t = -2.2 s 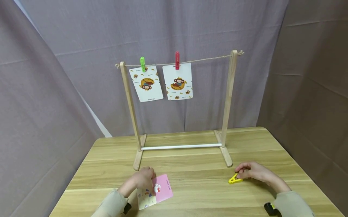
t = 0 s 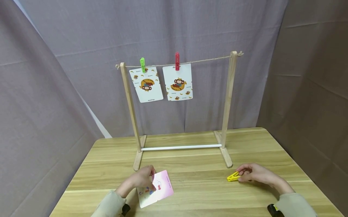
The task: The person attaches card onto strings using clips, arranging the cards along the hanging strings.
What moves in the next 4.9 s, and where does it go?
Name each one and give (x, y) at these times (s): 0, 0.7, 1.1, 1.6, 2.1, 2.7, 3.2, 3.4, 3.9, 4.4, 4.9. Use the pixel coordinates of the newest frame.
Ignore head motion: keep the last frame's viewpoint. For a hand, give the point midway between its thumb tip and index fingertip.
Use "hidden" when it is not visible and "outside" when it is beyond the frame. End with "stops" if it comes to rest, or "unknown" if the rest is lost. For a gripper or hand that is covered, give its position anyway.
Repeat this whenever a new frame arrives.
pink and yellow cartoon card: (155, 189) (156, 182) (158, 178) (160, 169) (164, 158) (172, 145) (180, 129) (184, 123) (192, 115) (200, 105) (208, 99)
yellow clothespin: (234, 177) (235, 169) (236, 166) (239, 160) (240, 154) (245, 145) (248, 141) (248, 140) (250, 138) stops
left hand: (161, 182) (162, 173) (164, 169) (166, 160) (169, 150) (176, 139) (182, 124) (186, 120) (193, 112) (199, 102) (206, 97)
right hand: (242, 175) (242, 165) (244, 162) (247, 157) (248, 149) (253, 141) (256, 136) (256, 136) (258, 134) (257, 134) (259, 131)

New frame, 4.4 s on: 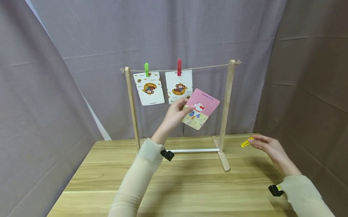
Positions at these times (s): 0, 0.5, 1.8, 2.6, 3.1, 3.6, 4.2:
pink and yellow cartoon card: (200, 109) (207, 103) (209, 91) (212, 90) stops
yellow clothespin: (247, 142) (248, 140) (246, 135) (256, 108) (257, 86) (257, 63) (244, 45)
left hand: (199, 106) (206, 101) (208, 90) stops
right hand: (254, 139) (255, 136) (255, 131) (265, 105) (267, 82) (268, 58) (255, 39)

